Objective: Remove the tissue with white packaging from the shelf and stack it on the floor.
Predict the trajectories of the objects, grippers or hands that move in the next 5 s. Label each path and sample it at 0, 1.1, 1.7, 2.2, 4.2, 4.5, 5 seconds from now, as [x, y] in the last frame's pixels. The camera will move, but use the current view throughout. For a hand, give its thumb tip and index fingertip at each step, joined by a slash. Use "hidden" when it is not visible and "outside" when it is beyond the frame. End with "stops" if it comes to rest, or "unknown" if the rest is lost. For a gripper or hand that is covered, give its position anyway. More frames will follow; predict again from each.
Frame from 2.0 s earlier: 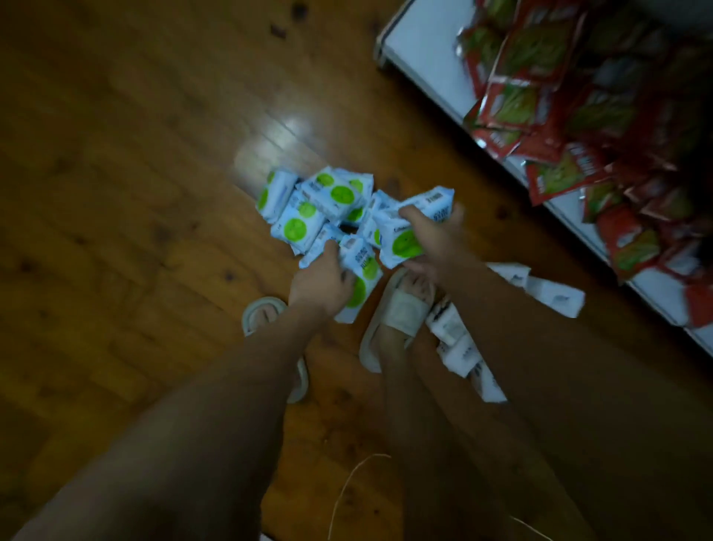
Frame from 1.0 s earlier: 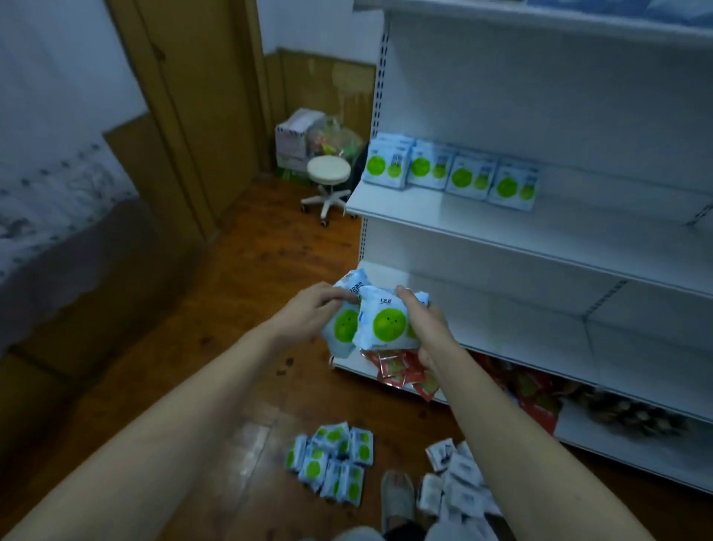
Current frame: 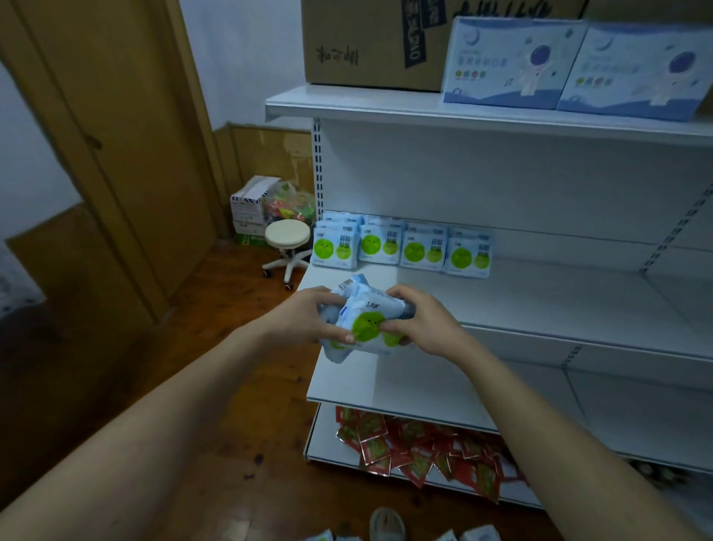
light blue tissue pack with green circles: [338, 323] [382, 256] stops
light blue tissue pack with green circles: [375, 319] [430, 257] [424, 260] stops
light blue tissue pack with green circles: hidden hidden hidden hidden outside outside [268, 517]
light blue tissue pack with green circles: outside outside outside outside outside [349, 535] [327, 470]
left hand: [357, 334]/[354, 306] [375, 235]/[386, 230] [391, 229]/[387, 221] [341, 277]/[337, 281] outside outside [285, 535]/[280, 513]
right hand: [381, 326]/[383, 306] [441, 246]/[441, 240] [427, 224]/[431, 230] [359, 280]/[374, 290] outside [339, 529]/[348, 529] [315, 460]/[341, 453]

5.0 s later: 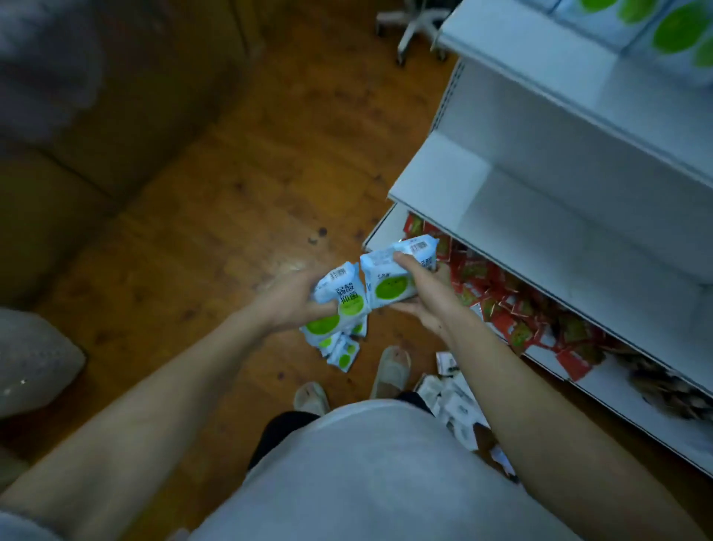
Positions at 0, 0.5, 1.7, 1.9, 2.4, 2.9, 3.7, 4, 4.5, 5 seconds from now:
light blue tissue pack with green circles: [335, 301] [346, 260] [602, 60] [641, 19] [648, 4] outside outside outside outside outside
light blue tissue pack with green circles: [397, 271] [463, 256] outside outside outside outside stops
left hand: [339, 308]/[338, 286] [363, 263]/[366, 237] [629, 70]/[650, 9] [667, 26]/outside [672, 1]/outside outside outside outside outside outside
right hand: [391, 257]/[417, 262] [472, 217]/[518, 203] outside outside outside outside outside outside outside outside

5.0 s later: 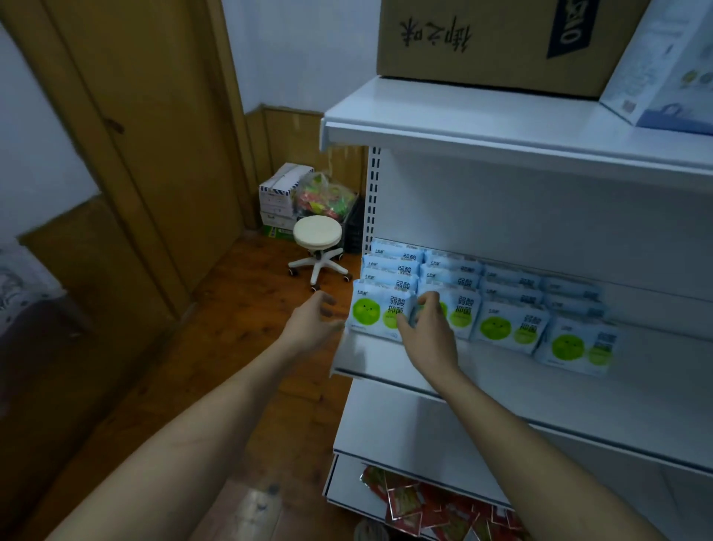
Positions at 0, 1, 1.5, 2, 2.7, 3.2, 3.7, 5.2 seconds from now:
light blue tissue pack with green circles: hidden outside outside outside outside outside outside [360, 433]
light blue tissue pack with green circles: hidden outside outside outside outside outside outside [513, 464]
left hand: [344, 319]/[335, 301] outside outside outside outside outside outside [349, 432]/[350, 383]
right hand: [397, 313]/[416, 306] outside unknown

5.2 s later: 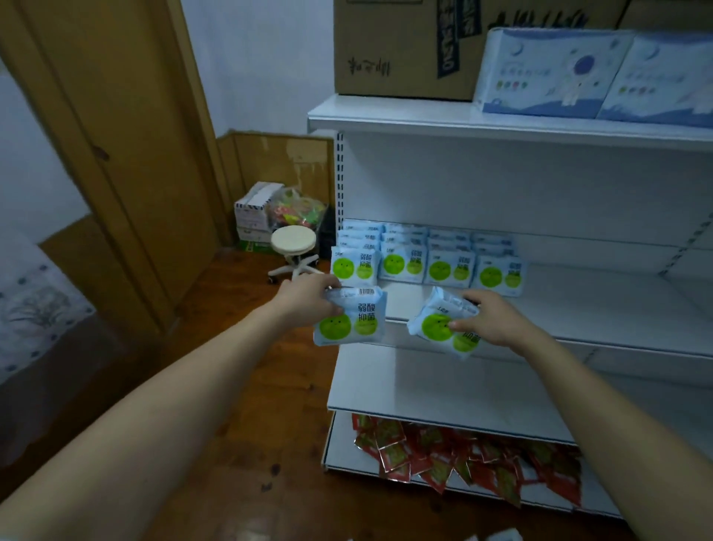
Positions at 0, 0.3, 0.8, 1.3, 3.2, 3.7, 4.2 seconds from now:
light blue tissue pack with green circles: [351, 316] [391, 288] [407, 273] stops
light blue tissue pack with green circles: [448, 322] [470, 291] [457, 278] stops
left hand: [344, 309]/[342, 286] [383, 279]/[383, 260] [404, 255]/[406, 248] [405, 253]/[408, 235] outside outside outside
right hand: [448, 329]/[455, 316] [471, 292]/[473, 271] [462, 267]/[452, 256] [452, 251]/[456, 247] unknown

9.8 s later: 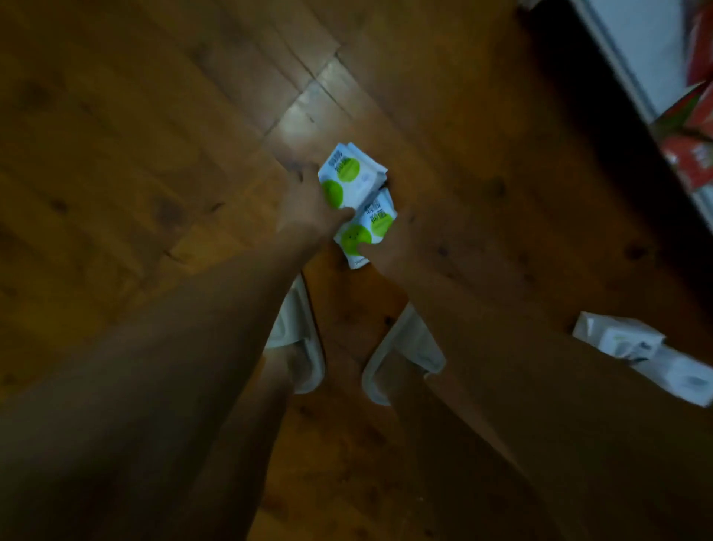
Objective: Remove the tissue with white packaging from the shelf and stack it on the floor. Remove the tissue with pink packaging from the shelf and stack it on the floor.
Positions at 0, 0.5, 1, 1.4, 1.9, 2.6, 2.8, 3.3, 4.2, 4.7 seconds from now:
light blue tissue pack with green circles: [368, 229] [393, 235] hidden hidden hidden hidden hidden hidden hidden hidden
right hand: [353, 243]/[400, 209] [394, 242]/[431, 212] unknown

